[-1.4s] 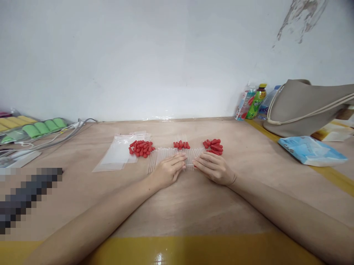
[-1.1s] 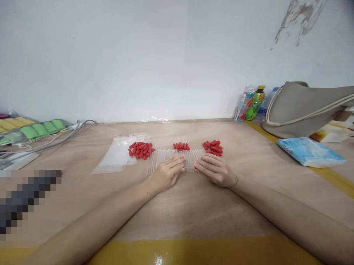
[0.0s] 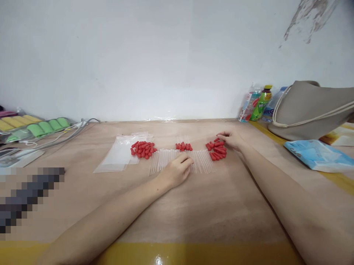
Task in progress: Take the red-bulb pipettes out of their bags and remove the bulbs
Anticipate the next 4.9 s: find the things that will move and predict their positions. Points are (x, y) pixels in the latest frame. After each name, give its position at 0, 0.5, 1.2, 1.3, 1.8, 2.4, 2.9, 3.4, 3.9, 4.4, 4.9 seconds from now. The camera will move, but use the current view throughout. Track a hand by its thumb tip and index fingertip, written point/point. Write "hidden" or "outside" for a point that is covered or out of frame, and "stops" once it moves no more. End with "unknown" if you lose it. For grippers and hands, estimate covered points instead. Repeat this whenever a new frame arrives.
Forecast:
clear glass pipette tube: hidden hidden hidden hidden (182, 137) (186, 160) (189, 169) (189, 168) (182, 163) (183, 151) (186, 161)
red rubber bulb: hidden hidden (186, 146) (185, 145) (189, 141) (196, 160) (196, 171) (198, 171) (211, 163) (218, 136) (216, 141)
left hand: (190, 164)/(195, 165) (194, 183)/(195, 168) (192, 176)/(190, 161) (191, 174)/(188, 161) (183, 160)/(181, 148) (186, 162)/(188, 159) (189, 170)/(191, 165) (189, 172)/(191, 168) (181, 166)/(185, 162) (183, 155)/(188, 155) (195, 174)/(193, 165)
right hand: (214, 136)/(217, 137) (214, 135)/(214, 137) (184, 146)/(188, 144) (181, 147)/(187, 148) (192, 142)/(192, 144) (196, 165)/(194, 155) (195, 170)/(192, 166) (199, 171)/(194, 167) (211, 165)/(204, 162) (216, 133)/(218, 134) (215, 137)/(215, 137)

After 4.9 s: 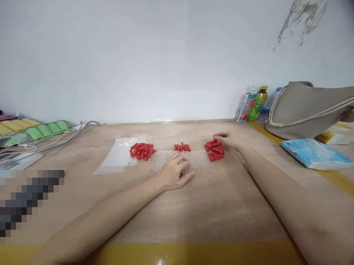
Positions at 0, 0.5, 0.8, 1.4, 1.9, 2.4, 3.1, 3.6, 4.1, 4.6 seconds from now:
clear glass pipette tube: hidden hidden hidden (184, 139) (186, 161) (189, 166) (178, 161) (184, 152) (192, 160) hidden
red rubber bulb: hidden (188, 148) (187, 147) (195, 146) (196, 162) (197, 168) (210, 159) (218, 133) (215, 139) (214, 141)
left hand: (193, 174)/(192, 165) (190, 178)/(190, 164) (189, 173)/(190, 161) (179, 159)/(182, 147) (183, 162)/(188, 160) (186, 167)/(190, 165) (177, 164)/(180, 163) (180, 157)/(186, 152) (200, 170)/(199, 168) (185, 172)/(187, 166)
right hand: (214, 138)/(213, 137) (194, 142)/(197, 145) (186, 150)/(192, 151) (198, 148)/(199, 149) (194, 166)/(193, 155) (196, 169)/(192, 166) (209, 161)/(203, 158) (217, 136)/(217, 134) (215, 137)/(218, 137) (216, 133)/(215, 135)

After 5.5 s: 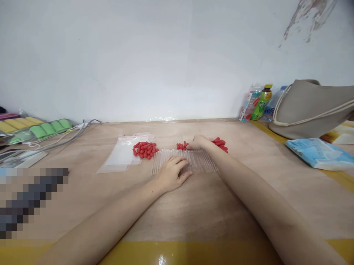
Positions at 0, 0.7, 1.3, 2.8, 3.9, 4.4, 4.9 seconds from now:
clear glass pipette tube: hidden (193, 150) (191, 163) (188, 153) hidden hidden hidden
red rubber bulb: (188, 146) (209, 154) (203, 164) (224, 134) hidden hidden hidden
red rubber bulb: hidden hidden hidden hidden (185, 145) (185, 145) (208, 149)
left hand: (191, 173)/(191, 165) (194, 171)/(190, 151) (191, 166)/(194, 163) (188, 158)/(195, 153) (183, 172)/(186, 169) (184, 172)/(187, 167) (185, 169)/(189, 156)
right hand: (188, 149)/(192, 148) (212, 157)/(211, 155) (199, 168)/(195, 158) (220, 136)/(222, 131) (197, 138)/(199, 141) (185, 146)/(186, 145) (207, 150)/(205, 148)

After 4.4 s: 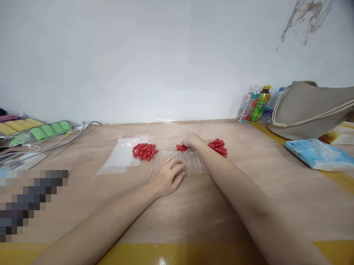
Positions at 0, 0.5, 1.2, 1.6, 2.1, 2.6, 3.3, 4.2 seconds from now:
clear glass pipette tube: hidden (193, 145) (191, 169) (191, 175) (190, 178) (155, 152) (159, 160) hidden
red rubber bulb: (184, 146) (207, 150) (199, 171) (199, 176) (200, 180) (218, 155) (222, 147) hidden
left hand: (183, 173)/(186, 169) (184, 170)/(188, 158) (191, 173)/(192, 169) (188, 177)/(193, 173) (186, 181)/(192, 178) (153, 155)/(158, 150) (161, 159)/(162, 158) (167, 164)/(168, 163)
right hand: (185, 147)/(186, 147) (207, 151)/(204, 149) (196, 173)/(193, 166) (198, 177)/(193, 173) (202, 181)/(195, 177) (218, 154)/(214, 148) (219, 146)/(221, 145) (178, 148)/(184, 151)

